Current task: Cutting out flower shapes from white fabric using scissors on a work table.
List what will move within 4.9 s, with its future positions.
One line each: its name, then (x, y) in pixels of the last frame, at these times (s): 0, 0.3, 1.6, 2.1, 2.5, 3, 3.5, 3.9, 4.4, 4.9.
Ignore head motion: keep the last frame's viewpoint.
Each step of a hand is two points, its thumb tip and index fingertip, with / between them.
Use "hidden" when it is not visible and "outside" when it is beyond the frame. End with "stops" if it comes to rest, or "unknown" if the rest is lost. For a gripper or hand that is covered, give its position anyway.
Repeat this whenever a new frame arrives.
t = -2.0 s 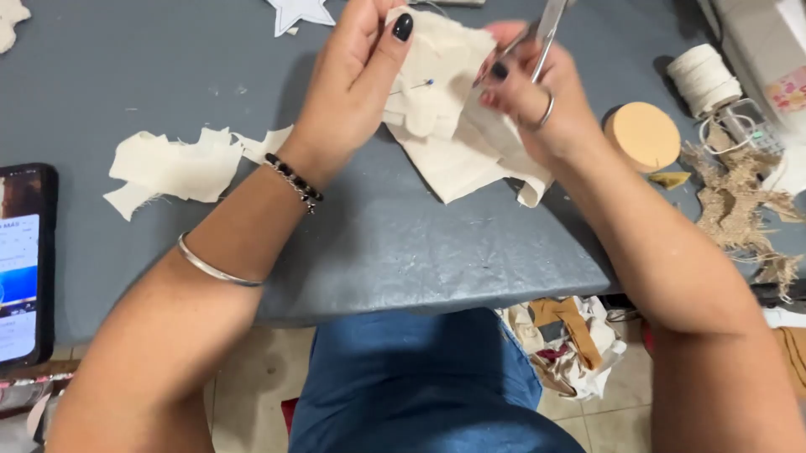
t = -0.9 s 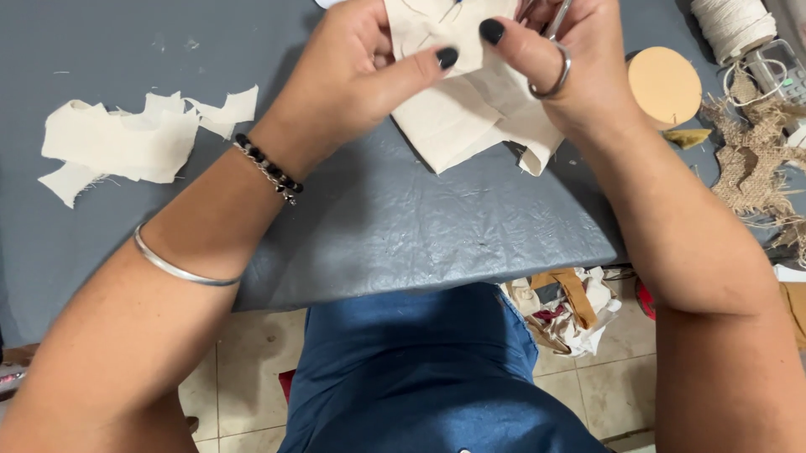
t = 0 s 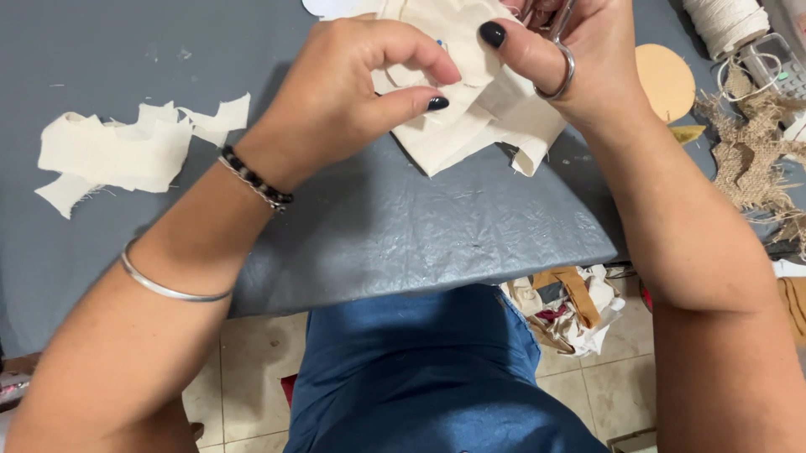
metal scissors: (558, 23) (506, 1) (432, 18) (435, 25) (437, 21) (437, 21) (450, 27) (442, 27) (439, 39) (442, 25)
white fabric with pinned flower template: (441, 40) outside outside outside outside outside outside outside (367, 18) (384, 26)
left hand: (440, 98)/(450, 80) outside outside outside outside outside outside outside outside outside
right hand: (489, 21)/(518, 18) (478, 71)/(461, 65) (419, 155)/(434, 122) (422, 145)/(450, 122) (422, 147)/(453, 123) (426, 145)/(455, 124) (432, 136)/(457, 117) (438, 144)/(460, 121) (445, 157)/(459, 129) (444, 150)/(457, 126)

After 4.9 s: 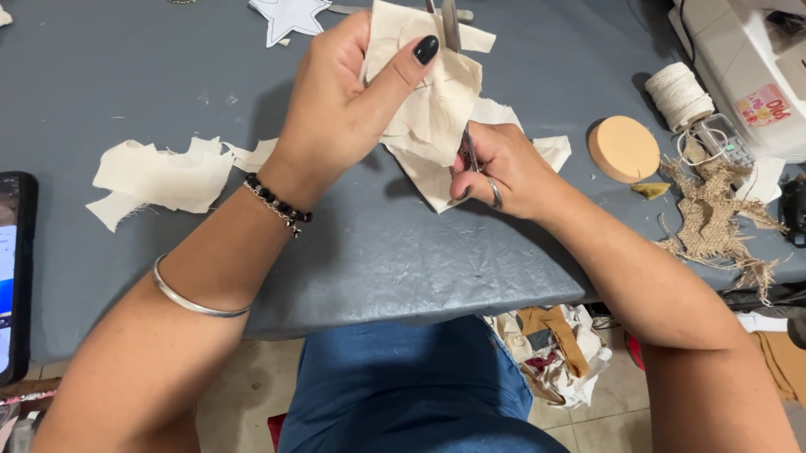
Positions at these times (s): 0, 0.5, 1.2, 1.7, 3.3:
metal scissors: (458, 88) (457, 74) (448, 102) stops
white fabric with pinned flower template: (422, 86) (427, 102) (398, 91) (404, 115) (385, 87)
left hand: (427, 44)/(428, 50) (435, 58)/(433, 68) (417, 44)/(406, 69) (433, 80)/(410, 96) (395, 111)/(374, 82)
right hand: (457, 186)/(465, 169) (444, 187)/(458, 161) (437, 191)/(467, 171) (449, 197)/(462, 168) (446, 188)/(473, 164)

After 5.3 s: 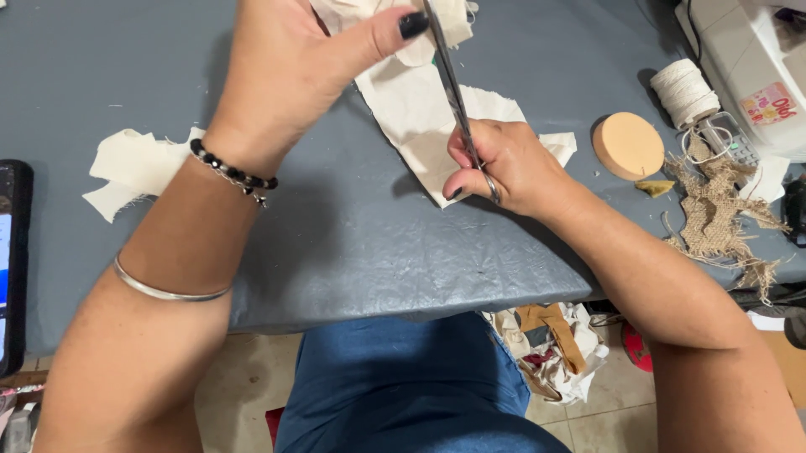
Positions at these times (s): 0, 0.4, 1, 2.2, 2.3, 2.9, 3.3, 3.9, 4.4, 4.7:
metal scissors: (455, 94) (465, 96) (464, 93) (476, 98) (474, 95) (476, 95) (470, 95) (469, 95) stops
white fabric with pinned flower template: (397, 23) (417, 42) (415, 37) (421, 102) (421, 98) (426, 108) (423, 106) (418, 98) (413, 89) (406, 85)
left hand: (415, 10)/outside (437, 57)/outside (444, 59)/outside (444, 63)/(435, 60) (446, 64)/(434, 59) (453, 67)/(440, 74) (449, 67)/(427, 75) (439, 61)/(423, 68) (435, 45)/(429, 53) (434, 41)/(422, 40)
right hand: (445, 186)/(471, 163) (459, 196)/(466, 158) (457, 193)/(466, 159) (479, 199)/(464, 164) (472, 199)/(463, 165) (473, 195)/(466, 162) (468, 200)/(460, 166) (467, 195)/(467, 168) (457, 186)/(473, 165) (455, 186)/(476, 163)

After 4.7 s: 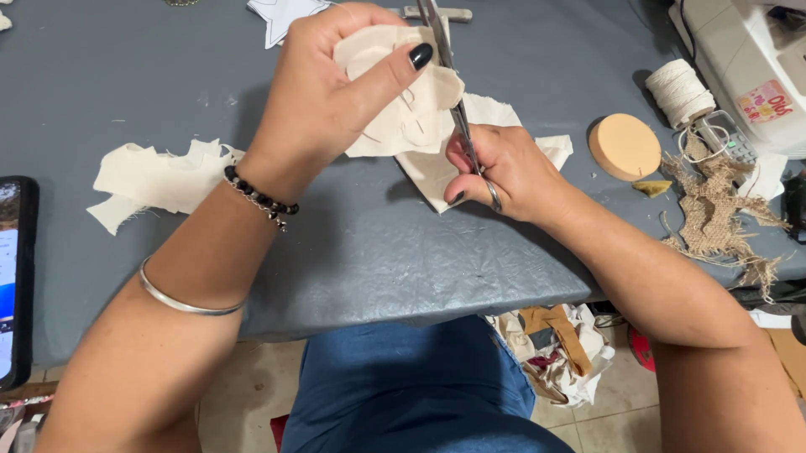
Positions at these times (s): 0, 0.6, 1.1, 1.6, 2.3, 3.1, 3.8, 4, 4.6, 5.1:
metal scissors: (456, 101) (451, 104) (443, 109) (458, 92) (473, 90) (465, 83) (466, 98) (466, 96) (452, 100) (446, 107)
white fabric with pinned flower template: (398, 93) (386, 102) (374, 113) (393, 71) (406, 54) (392, 21) (419, 39) (423, 43) (406, 32) (402, 33)
left hand: (424, 50)/(413, 49) (428, 65)/(418, 60) (418, 85)/(415, 77) (414, 97)/(407, 69) (420, 67)/(412, 43) (399, 16)/(386, 2) (403, 32)/(369, 10) (407, 38)/(388, 12) (395, 12)/(370, 14) (417, 36)/outside
right hand: (450, 191)/(472, 168) (453, 201)/(468, 171) (448, 204)/(470, 168) (453, 186)/(473, 162) (462, 183)/(470, 152) (451, 177)/(481, 152) (457, 192)/(469, 155) (459, 191)/(473, 155) (449, 191)/(472, 160) (449, 199)/(466, 166)

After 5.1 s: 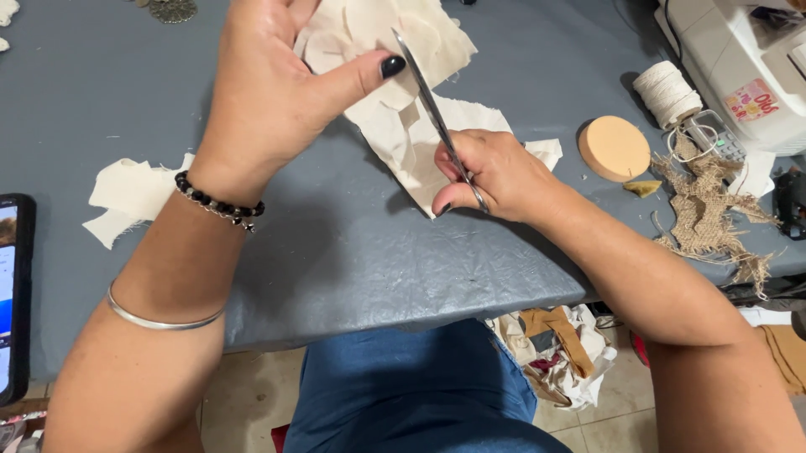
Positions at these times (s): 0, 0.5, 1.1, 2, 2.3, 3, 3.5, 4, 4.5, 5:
metal scissors: (435, 116) (445, 115) (447, 109) (447, 106) (451, 120) (431, 120) (446, 100) (445, 97) (449, 101) (442, 98)
white fabric with pinned flower template: (384, 48) (384, 87) (400, 92) (384, 94) (398, 114) (365, 107) (368, 65) (360, 41) (375, 61) (364, 46)
left hand: (399, 50)/outside (417, 74)/(396, 76) (417, 70)/(417, 71) (417, 71)/(406, 68) (431, 92)/(421, 99) (398, 91)/(390, 85) (387, 85)/(379, 66) (378, 40)/(363, 38) (392, 70)/(379, 33) (382, 47)/(357, 6)
right hand: (440, 206)/(456, 173) (447, 210)/(454, 179) (435, 203)/(457, 174) (444, 203)/(461, 169) (443, 214)/(457, 169) (439, 211)/(462, 175) (441, 192)/(470, 164) (443, 194)/(463, 168) stops

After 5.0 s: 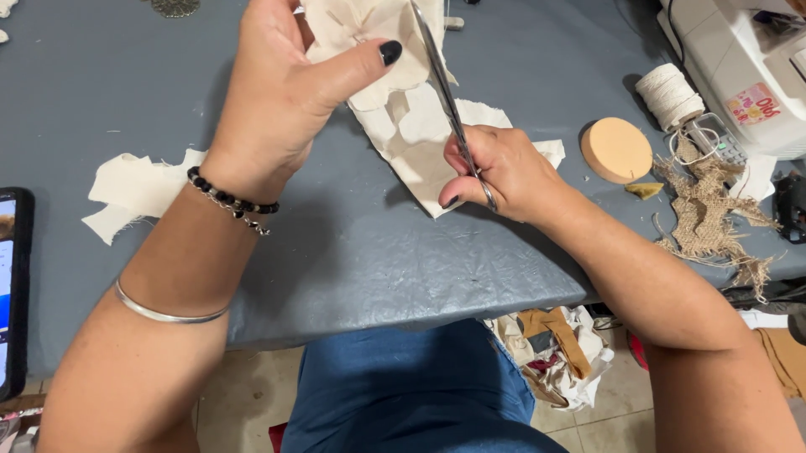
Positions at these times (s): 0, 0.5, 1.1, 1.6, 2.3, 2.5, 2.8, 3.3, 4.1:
white fabric with pinned flower template: (371, 44) (366, 35) (381, 45) (388, 53) (395, 60) (395, 58) (404, 78) (415, 102) (393, 90)
left hand: (389, 45)/(365, 4) (385, 32)/(361, 4) (410, 43)/outside (413, 51)/outside (413, 64)/(395, 18) (410, 63)/(394, 17) (411, 76)/(386, 1) (428, 78)/(392, 107) (403, 43)/(396, 52)

